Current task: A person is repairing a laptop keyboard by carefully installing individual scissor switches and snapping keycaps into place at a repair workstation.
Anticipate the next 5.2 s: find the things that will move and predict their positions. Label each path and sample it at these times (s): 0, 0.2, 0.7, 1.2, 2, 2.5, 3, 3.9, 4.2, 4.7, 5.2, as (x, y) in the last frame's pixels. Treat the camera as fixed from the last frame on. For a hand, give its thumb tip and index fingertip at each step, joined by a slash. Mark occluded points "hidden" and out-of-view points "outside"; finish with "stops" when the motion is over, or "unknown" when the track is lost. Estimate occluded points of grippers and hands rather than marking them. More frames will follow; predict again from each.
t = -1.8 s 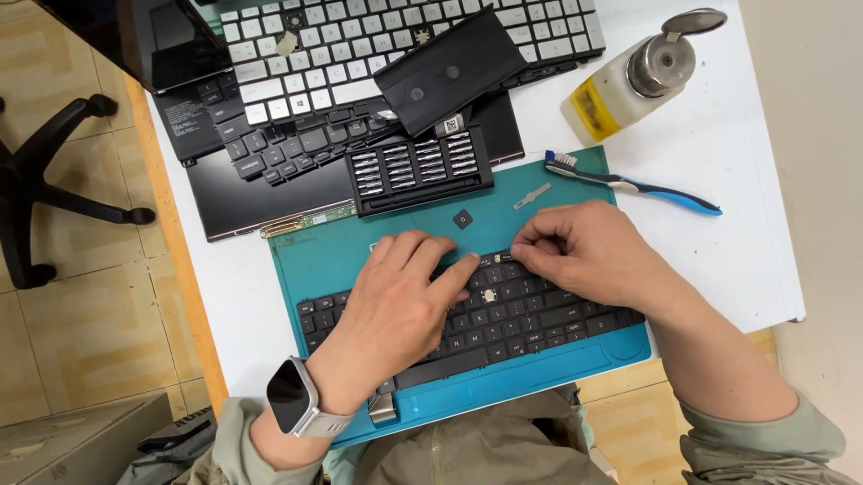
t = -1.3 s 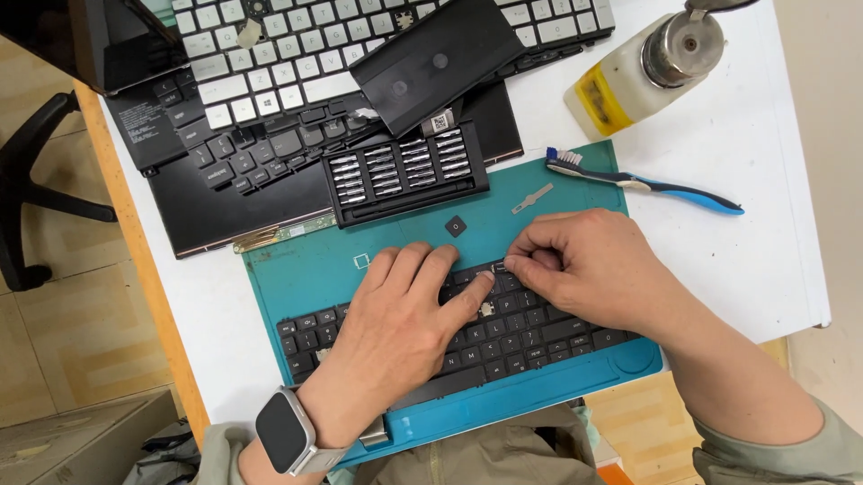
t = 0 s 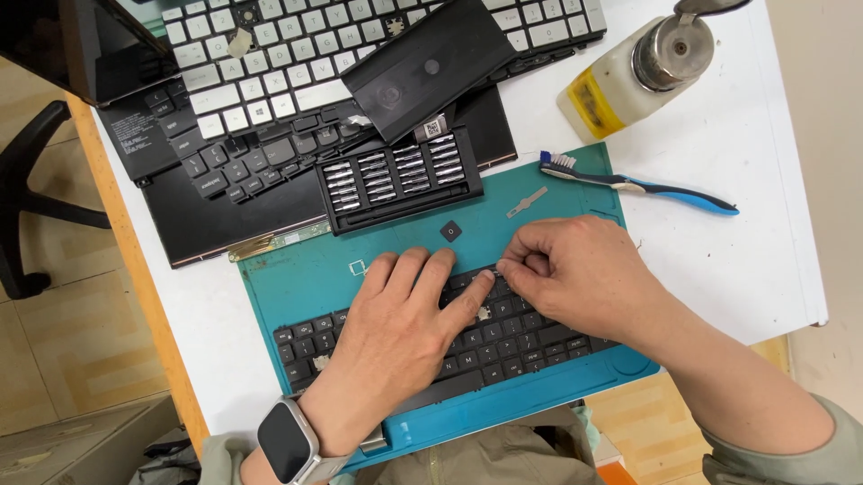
small black keycap: (495, 271) (495, 271) (493, 269) (489, 269) (464, 279) (464, 279) (464, 279) (464, 279) (464, 279) (464, 279) hidden
left hand: (449, 298)/(487, 273) (449, 299)/(487, 272) (451, 307)/(485, 270) (463, 309)/(472, 271) (389, 304)/(431, 277) (381, 296)/(417, 275) (391, 282)/(414, 278) (385, 289)/(413, 272) (378, 291)/(410, 280) (394, 283)/(419, 277) (470, 273)/(461, 281)
right hand: (507, 264)/(532, 281) (506, 266)/(527, 278) (503, 269)/(525, 270) (502, 264)/(526, 264) (491, 272)/(522, 264) (492, 263)/(468, 282) (504, 252)/(486, 278) (480, 279)/(477, 293) (494, 263)/(486, 285) (548, 234)/(486, 249) (579, 185)/(546, 197)

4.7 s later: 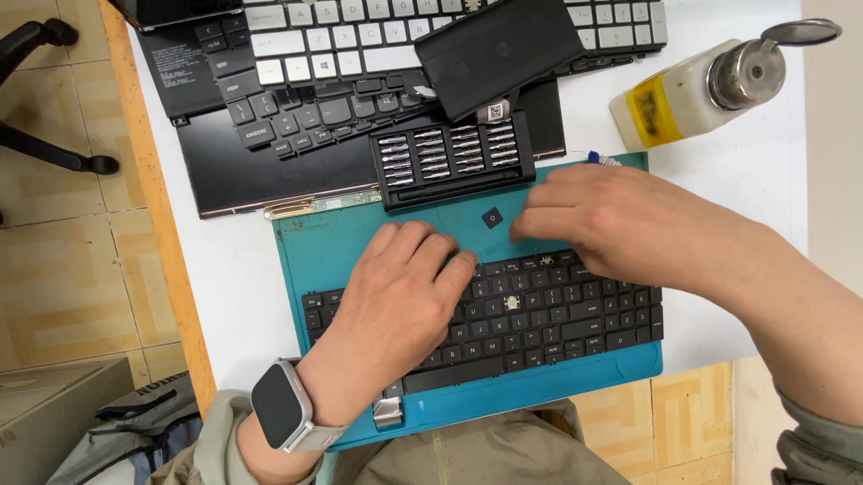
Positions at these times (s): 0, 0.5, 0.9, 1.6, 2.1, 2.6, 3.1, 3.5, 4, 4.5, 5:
blue and white toothbrush: (601, 160) (601, 160) (601, 160) (601, 160) (601, 160) (601, 160) (601, 160) (682, 213) (641, 231) (589, 225) (595, 235)
small black keycap: (511, 265) hidden hidden hidden hidden (536, 291) (538, 311) (497, 277) (488, 249) stops
left hand: (437, 263)/(464, 260) (505, 263)/(495, 270) (490, 268)/(500, 266) (490, 270)/(491, 300) (501, 265)/(496, 281) (535, 316)/(531, 288) (544, 324)/(556, 298) (505, 296)/(505, 277) (483, 256)/(498, 241) (480, 250)/(498, 246) (476, 247)/(495, 239)
right hand: (589, 234)/(529, 241) (628, 190)/(596, 197) (631, 193)/(590, 198) (609, 212)/(577, 217) (590, 221)/(565, 224) (551, 286)/(526, 301) (553, 310)/(541, 325) (649, 222)/(642, 199) (661, 235)/(637, 229) (623, 217)/(587, 214) (626, 221)/(593, 219)

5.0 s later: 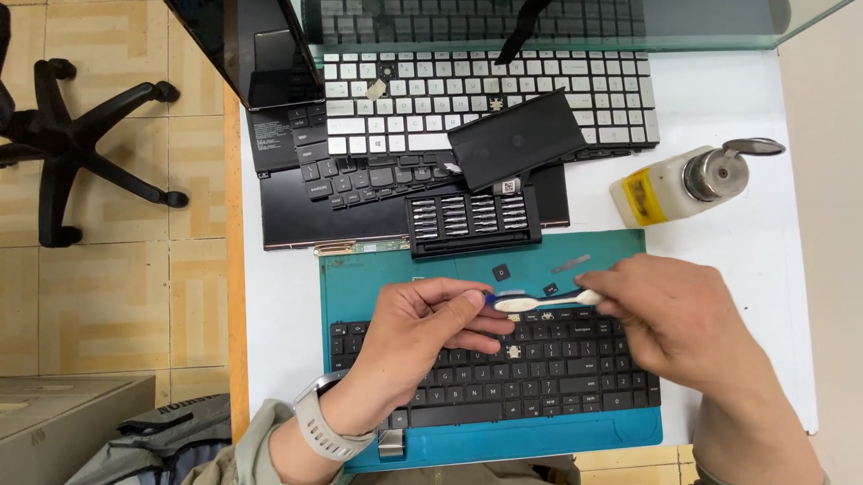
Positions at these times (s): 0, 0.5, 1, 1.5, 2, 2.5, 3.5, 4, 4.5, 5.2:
blue and white toothbrush: (588, 298) (591, 298) (614, 293) (555, 301) (574, 302) (572, 309) (592, 327) (606, 324) (610, 324) (601, 310)
small black keycap: (488, 298) (489, 298) (487, 304) (469, 296) (467, 293) (476, 302) (488, 330) (490, 333) (488, 330) (423, 304)
left hand: (480, 296)/(498, 292) (480, 298)/(498, 292) (481, 304)/(496, 302) (468, 298)/(486, 278) (470, 300)/(483, 280) (480, 309)/(488, 293) (494, 339)/(491, 325) (495, 340)/(492, 326) (492, 338)/(491, 327) (428, 309)/(430, 300)
right hand: (614, 287)/(586, 283) (616, 288)/(586, 285) (629, 300)/(603, 291) (568, 314)/(547, 299) (588, 314)/(564, 294) (594, 314)/(568, 296) (619, 330)/(591, 315) (629, 326)/(600, 317) (634, 321)/(603, 316) (620, 303)/(612, 301)

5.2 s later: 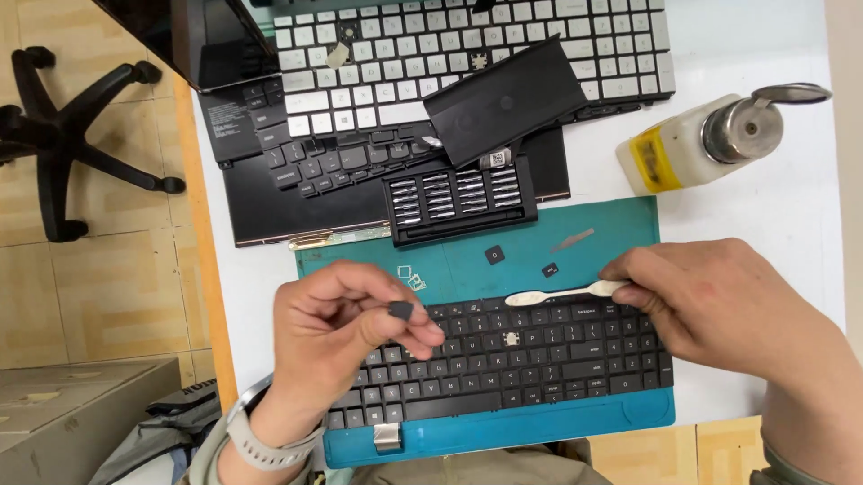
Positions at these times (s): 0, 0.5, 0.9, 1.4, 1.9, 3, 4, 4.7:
small black keycap: (401, 310) (390, 305) (390, 298) (390, 294) stops
left hand: (406, 316)/(409, 304) (386, 310)/(385, 299) (390, 304)/(385, 295) (388, 300)/(384, 290) (386, 296)/(381, 285) stops
right hand: (630, 284)/(622, 281) (629, 289)/(628, 297) (649, 284)/(621, 286) (656, 282)/(615, 282) (652, 279)/(609, 282) (663, 270)/(616, 271) stops

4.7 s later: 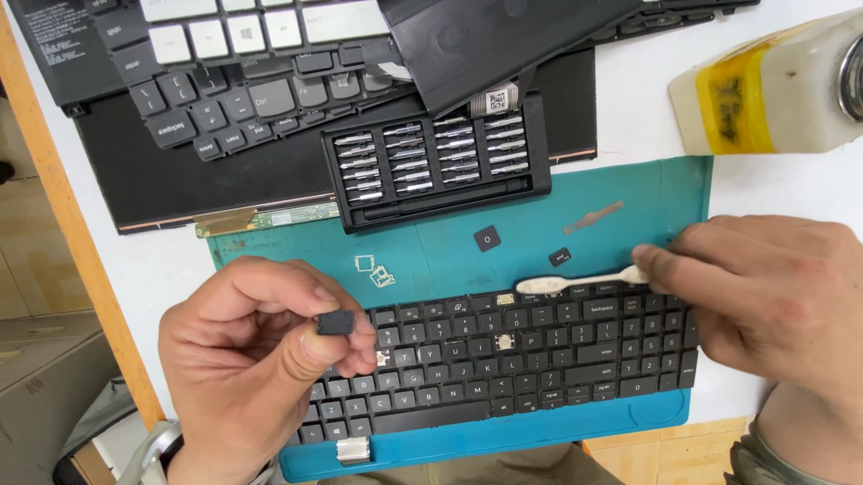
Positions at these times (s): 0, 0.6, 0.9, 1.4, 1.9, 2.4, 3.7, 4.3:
blue and white toothbrush: (632, 275) (620, 295) (612, 286) (614, 278) (622, 266) (623, 268) (620, 280) (622, 285)
right hand: (709, 267)/(645, 264) (700, 279)/(637, 274) (689, 276)/(631, 269) (696, 276)/(632, 263) (703, 270)/(636, 261) (698, 271)/(637, 266) stops

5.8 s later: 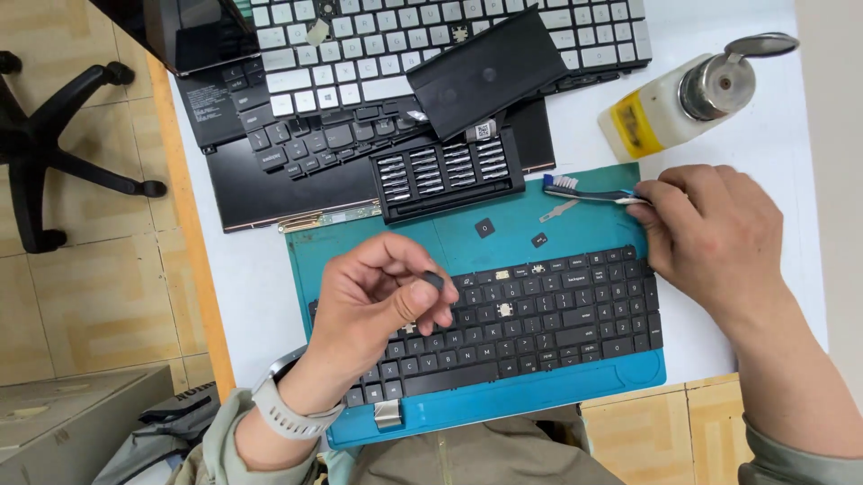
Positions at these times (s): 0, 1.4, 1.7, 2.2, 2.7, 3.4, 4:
blue and white toothbrush: (631, 198) (638, 170) stops
small black keycap: (431, 282) (454, 258) stops
small black keycap: (539, 240) (541, 245) (543, 251) (525, 263) (509, 274) (503, 276) (499, 276)
left hand: (431, 288)/(429, 276) (439, 265)/(443, 277) (438, 264)/(442, 268) (458, 305)/(478, 282) (472, 307)/(484, 282) (473, 307)/(494, 280) (474, 304)/(493, 277)
right hand: (636, 195)/(646, 185) (547, 244)/(551, 241) (554, 256)/(560, 257) (512, 271)/(502, 271) (515, 277)/(502, 258) stops

